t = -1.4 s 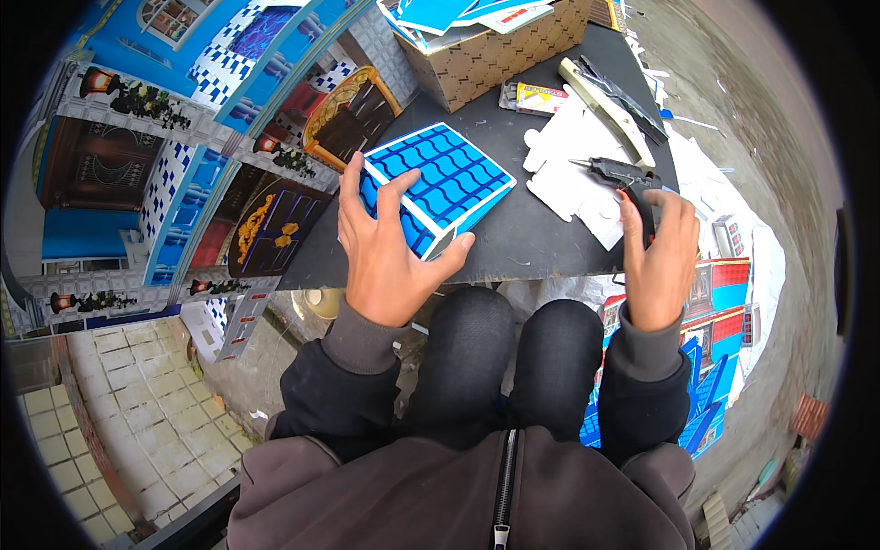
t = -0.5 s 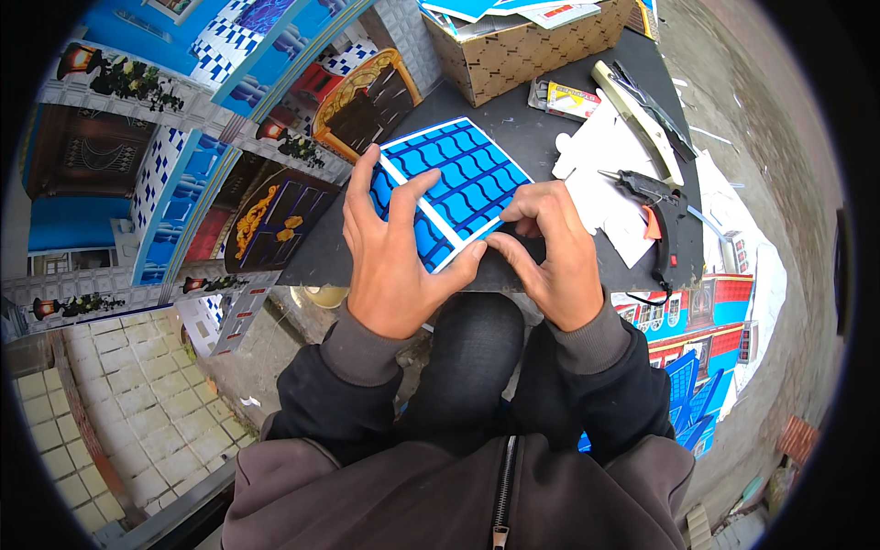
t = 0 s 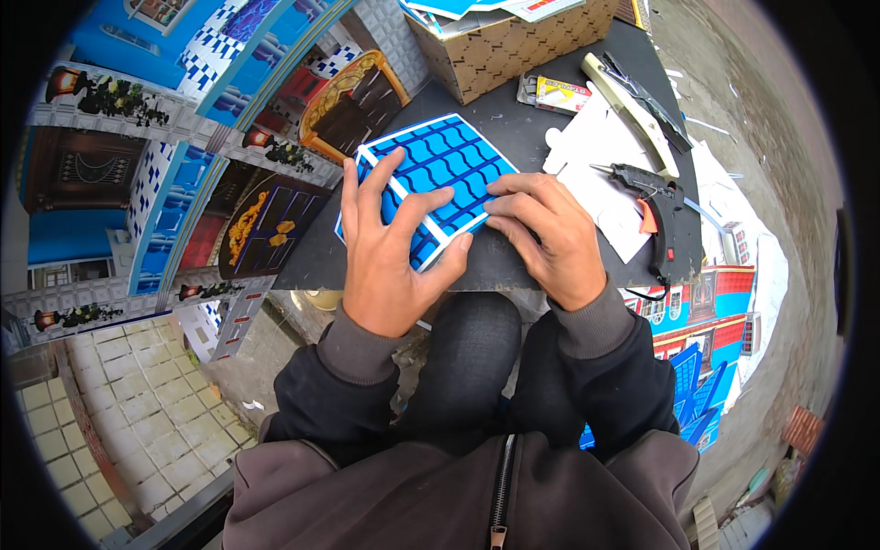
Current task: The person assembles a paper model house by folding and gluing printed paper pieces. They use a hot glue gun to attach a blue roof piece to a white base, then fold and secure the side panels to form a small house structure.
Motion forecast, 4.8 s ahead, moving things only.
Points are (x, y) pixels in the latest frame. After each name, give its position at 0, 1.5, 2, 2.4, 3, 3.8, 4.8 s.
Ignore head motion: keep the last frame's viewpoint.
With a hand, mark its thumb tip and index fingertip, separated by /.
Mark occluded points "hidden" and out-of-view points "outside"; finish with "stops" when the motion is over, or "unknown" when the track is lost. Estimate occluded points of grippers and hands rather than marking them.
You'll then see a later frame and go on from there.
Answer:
blue tile-patterned paper roof piece: (435, 181) (436, 177) (437, 176) (437, 177) (431, 174) (432, 190) (469, 228)
left hand: (458, 245)/(444, 198) (453, 247)/(446, 184) (457, 251)/(443, 182) (456, 250)/(435, 175) (470, 245)/(439, 173) (415, 201)/(385, 140) (503, 312)/(477, 229)
right hand: (495, 223)/(497, 209) (522, 210)/(517, 195) (524, 211)/(520, 198) (522, 211)/(519, 200) (516, 206)/(509, 195) (575, 295)/(577, 285) (602, 346)/(605, 319)

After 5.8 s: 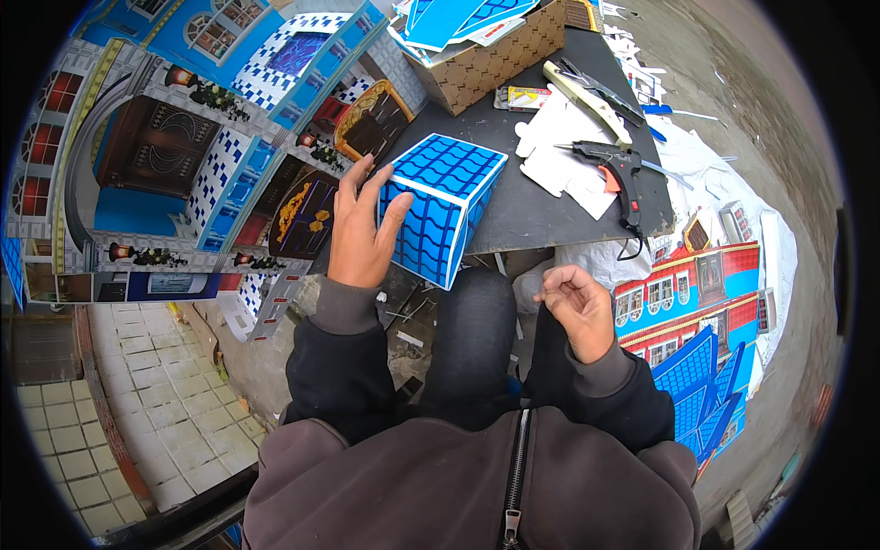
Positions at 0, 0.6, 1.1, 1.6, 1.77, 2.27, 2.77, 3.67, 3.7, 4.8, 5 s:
blue tile-patterned paper roof piece: (440, 201) (441, 201) (442, 201) (441, 201) (440, 202) (446, 200) (445, 195) (456, 214) stops
left hand: (408, 199)/(389, 168) (399, 199)/(387, 167) (422, 210)/(392, 164) (430, 214)/(396, 162) (431, 215)/(397, 164) (434, 215)/(401, 164) (436, 228)/(400, 175) (473, 184)/(482, 175) (473, 184)/(483, 176) (476, 183)/(499, 165) (476, 182)/(499, 165)
right hand: (545, 297)/(543, 286) (562, 285)/(553, 268) (546, 280)/(540, 276) (479, 253)/(477, 247) (470, 253)/(468, 238) (481, 239)/(494, 201) (486, 219)/(494, 196) (493, 216)/(504, 202) (493, 214)/(504, 201) (510, 223)/(516, 203) (587, 223)/(595, 205)

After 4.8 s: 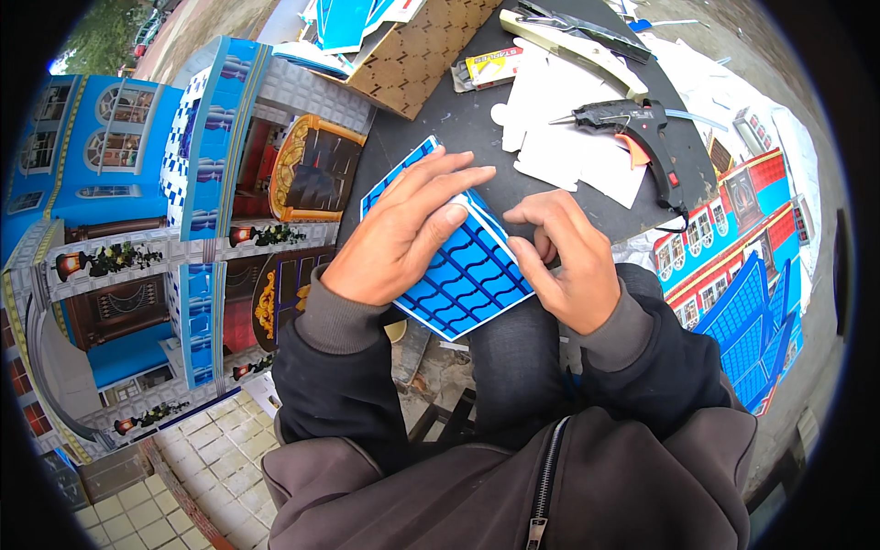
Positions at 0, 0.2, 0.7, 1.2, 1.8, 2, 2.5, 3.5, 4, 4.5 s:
black hot glue gun: (637, 125) (637, 125) (663, 122) (631, 200) (590, 205) (590, 206) (596, 209) (603, 227) (613, 242) (618, 262)
right hand: (521, 243)/(520, 217) (617, 219)/(623, 194) (687, 177)/(691, 151) (619, 245)/(601, 218) (579, 245)/(571, 233) (578, 247)/(572, 234) (580, 251)/(579, 238) (587, 267)/(591, 245) (601, 283)/(603, 258) (608, 300)/(612, 271)

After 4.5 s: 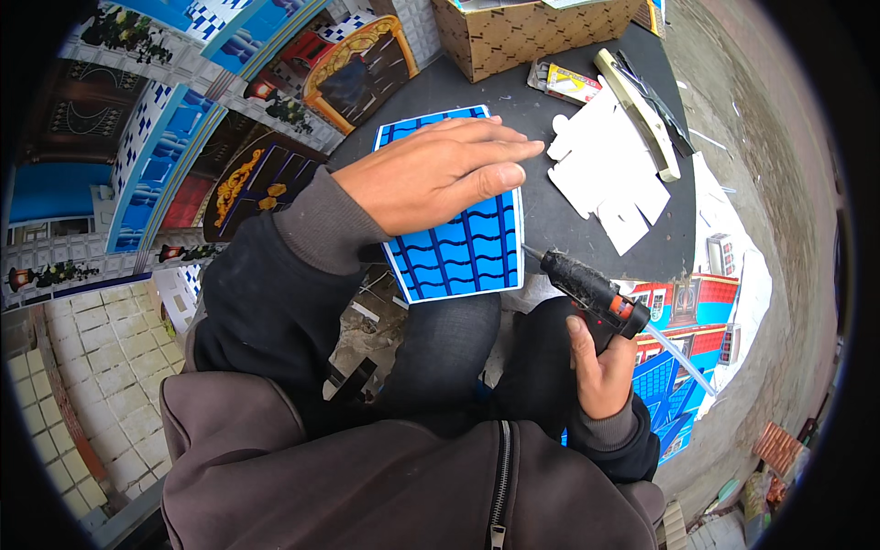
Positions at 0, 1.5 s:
black hot glue gun: (595, 296) (590, 326)
right hand: (569, 324)/(579, 301) (572, 351)/(586, 326)

